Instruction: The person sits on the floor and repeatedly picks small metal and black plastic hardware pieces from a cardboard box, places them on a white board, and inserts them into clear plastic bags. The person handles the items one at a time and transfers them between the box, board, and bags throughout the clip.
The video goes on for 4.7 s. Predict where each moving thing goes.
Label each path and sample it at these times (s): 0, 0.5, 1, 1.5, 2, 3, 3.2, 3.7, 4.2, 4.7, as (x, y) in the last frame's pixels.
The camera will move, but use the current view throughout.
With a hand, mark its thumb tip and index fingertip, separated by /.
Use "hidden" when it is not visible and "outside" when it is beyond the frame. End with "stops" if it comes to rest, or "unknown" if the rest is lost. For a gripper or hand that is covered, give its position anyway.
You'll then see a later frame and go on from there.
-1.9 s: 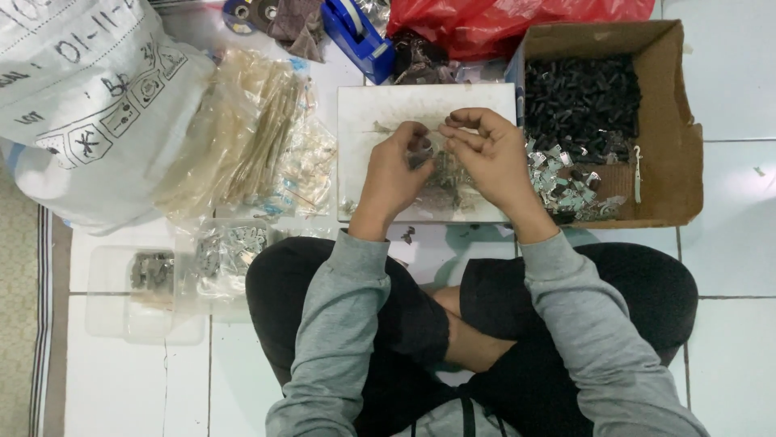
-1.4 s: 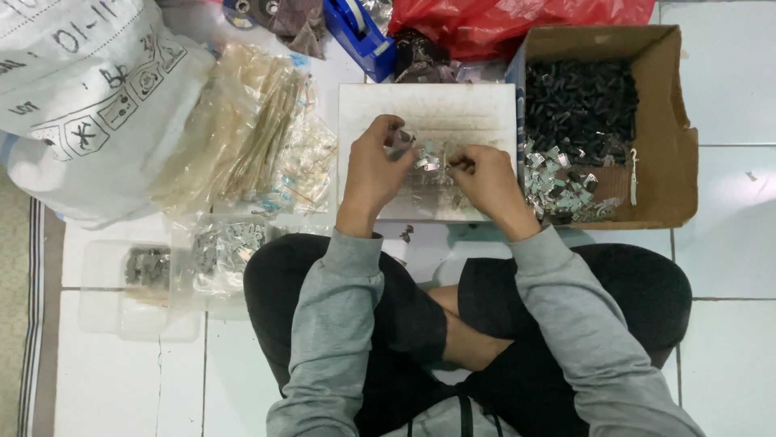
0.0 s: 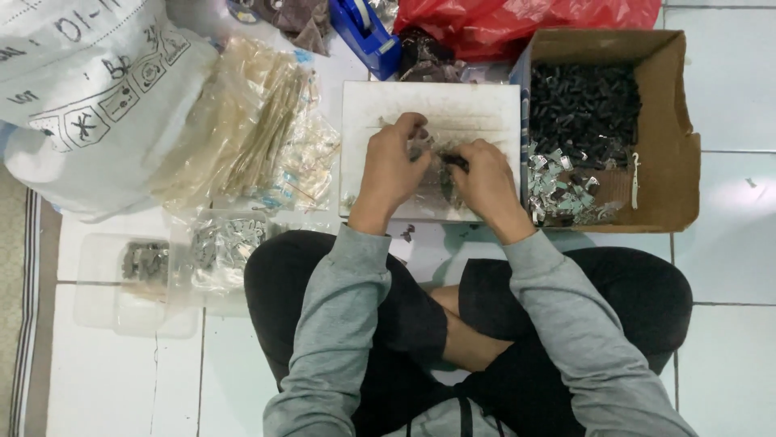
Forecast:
clear plastic bag filled with metal clips: (428, 155) (443, 159) (443, 157) (430, 155) (433, 155) (446, 156) (446, 158) (447, 155) stops
left hand: (427, 154)/(423, 122) (438, 169)/(444, 130) (440, 165)/(441, 129) (430, 151)/(419, 121) (432, 157)/(427, 127) (444, 166)/(444, 131) (441, 167)/(441, 131) (434, 164)/(431, 124) (421, 151)/(418, 128) (424, 157)/(423, 145)
right hand: (453, 171)/(450, 155) (467, 152)/(468, 132) (458, 141)/(450, 132) (466, 162)/(469, 155) (452, 160)/(445, 143) (464, 141)/(454, 134) (476, 156)/(459, 144) (471, 136)/(473, 139) (469, 148)/(471, 149) (466, 149)/(468, 144)

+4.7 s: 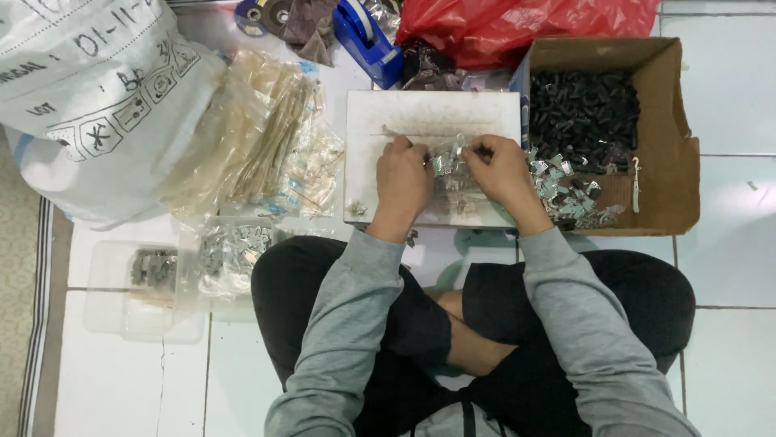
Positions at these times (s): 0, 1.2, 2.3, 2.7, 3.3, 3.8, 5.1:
clear plastic bag filled with metal clips: (447, 160) (451, 142) (159, 253) (180, 260) stops
left hand: (426, 165)/(425, 154) (422, 137)/(423, 139) (138, 289)/(147, 289) (158, 274)/(160, 281) (400, 245)/(378, 232) (455, 244)/(436, 229) (529, 195)/(529, 198)
right hand: (466, 157)/(468, 153) (454, 168)/(458, 157) (149, 247)/(145, 237) (156, 225)/(153, 212) (439, 234)/(457, 189) (472, 225)/(460, 186) (540, 207)/(540, 207)

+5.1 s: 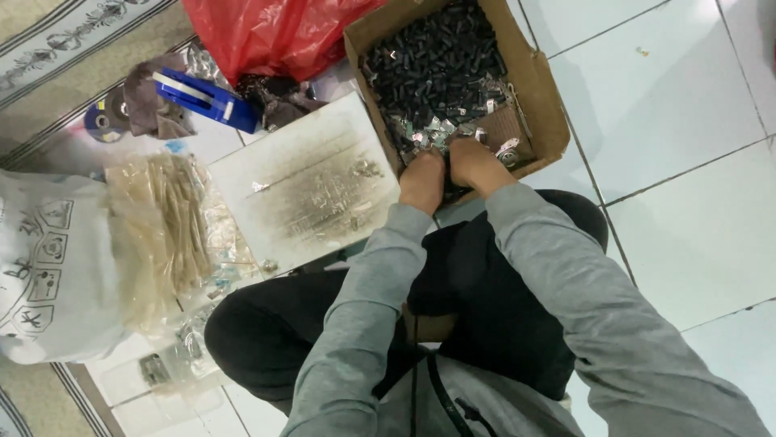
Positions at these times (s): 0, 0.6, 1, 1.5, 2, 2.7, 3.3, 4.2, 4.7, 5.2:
handful of silver metal clips: hidden hidden (440, 154) (417, 148) (336, 177) (335, 187) (329, 187) stops
left hand: (429, 164)/(431, 167) (434, 169)/(436, 175) (438, 174)/(443, 166) (422, 167)/(421, 156) (316, 197)/(314, 186) (338, 208)/(310, 175) (335, 196)/(309, 180) (438, 153)/(438, 153) (432, 154)/(436, 163) (439, 154)/(445, 157)
right hand: (454, 164)/(457, 162) (457, 169)/(456, 161) (465, 163)/(464, 159) (436, 167)/(432, 154) (334, 191)/(328, 177) (330, 192)/(310, 180) (421, 95)/(419, 77) (446, 149)/(437, 144) (457, 145)/(446, 153) (465, 151)/(457, 143)

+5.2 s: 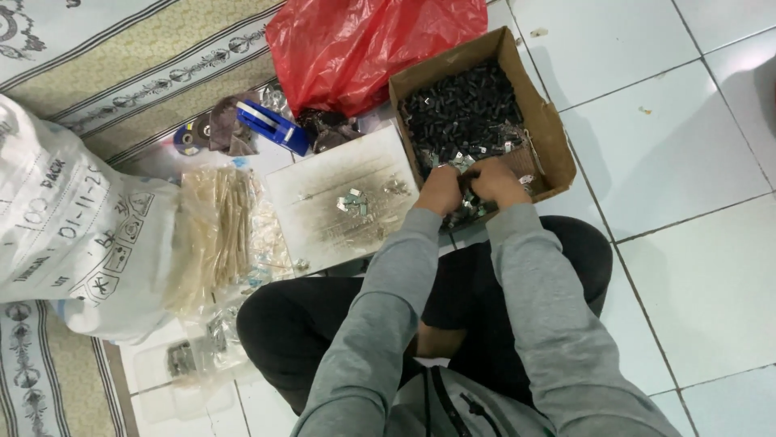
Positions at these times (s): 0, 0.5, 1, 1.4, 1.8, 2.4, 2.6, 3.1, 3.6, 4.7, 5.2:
handful of silver metal clips: (467, 182) (466, 178) (463, 173) (442, 174) (345, 200) (327, 210) (337, 208) hidden hidden hidden hidden
handful of silver metal clips: hidden hidden hidden hidden hidden hidden hidden hidden hidden (451, 177) (356, 200)
left hand: (452, 182)/(457, 185) (452, 181)/(454, 185) (446, 180)/(452, 179) (422, 177)/(429, 172) (333, 210)/(336, 198) (310, 236)/(297, 212) (331, 228)/(324, 213) (394, 205)/(393, 191) (453, 187)/(455, 189) (437, 182)/(441, 195) (346, 213)/(350, 206)
right hand: (475, 181)/(468, 176) (475, 182)/(470, 174) (472, 179)/(469, 170) (448, 177)/(452, 170) (356, 200)/(356, 193) (353, 216)/(347, 190) (357, 213)/(350, 192) (449, 171)/(447, 161) (471, 173)/(471, 184) (462, 186)/(452, 178) (368, 203)/(362, 195)

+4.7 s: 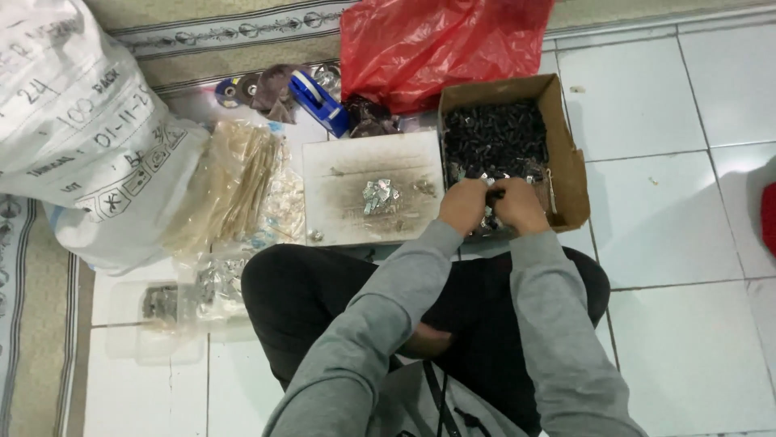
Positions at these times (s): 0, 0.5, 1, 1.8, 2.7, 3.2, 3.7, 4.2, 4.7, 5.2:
handful of silver metal clips: (491, 189) (397, 186) (381, 190) hidden hidden hidden hidden hidden hidden hidden
small clear plastic bag: hidden hidden hidden hidden (291, 198) (287, 187) (360, 211) (384, 233) (385, 240) (385, 231)
left hand: (477, 190)/(477, 203) (387, 193)/(391, 189) (368, 207)/(366, 191) (280, 194)/(268, 181) (292, 210)/(279, 201) (280, 172)/(279, 180) (359, 187)/(354, 202) (384, 231)/(380, 222) (374, 242)/(375, 234) (374, 244)/(375, 232)
right hand: (499, 200)/(489, 191) (407, 191)/(402, 184) (391, 208)/(388, 182) (398, 200)/(393, 180) (402, 202)/(397, 183) (402, 206)/(401, 184) (371, 215)/(367, 212) (390, 238)/(385, 230) (392, 238)/(387, 232) (385, 233)/(387, 220)

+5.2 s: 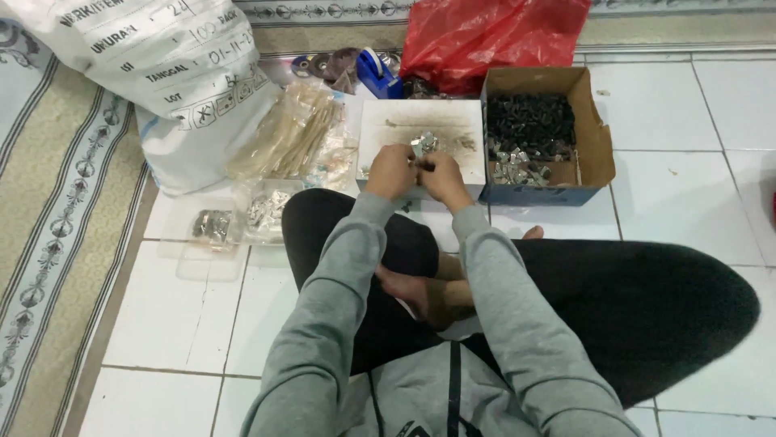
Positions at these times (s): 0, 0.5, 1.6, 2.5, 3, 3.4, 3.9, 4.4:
handful of silver metal clips: (424, 146) (424, 146) (424, 146) (424, 146) (417, 157) (412, 161) (413, 155) (410, 153)
small clear plastic bag: (417, 165) (403, 159) (395, 147) (394, 151) (394, 151) (393, 152) (399, 150) (399, 151)
left hand: (410, 165)/(411, 159) (406, 170)/(409, 140) (401, 160)/(399, 135) (398, 157)/(394, 138) (398, 159)/(395, 137) (398, 161)/(395, 138) (406, 158)/(401, 136) (407, 160)/(402, 136)
right hand: (416, 172)/(418, 165) (413, 157)/(411, 153) (413, 150)/(396, 146) (413, 163)/(429, 144) (409, 160)/(415, 148) (414, 164)/(418, 153) (414, 141)/(420, 137) (410, 147)/(411, 139)

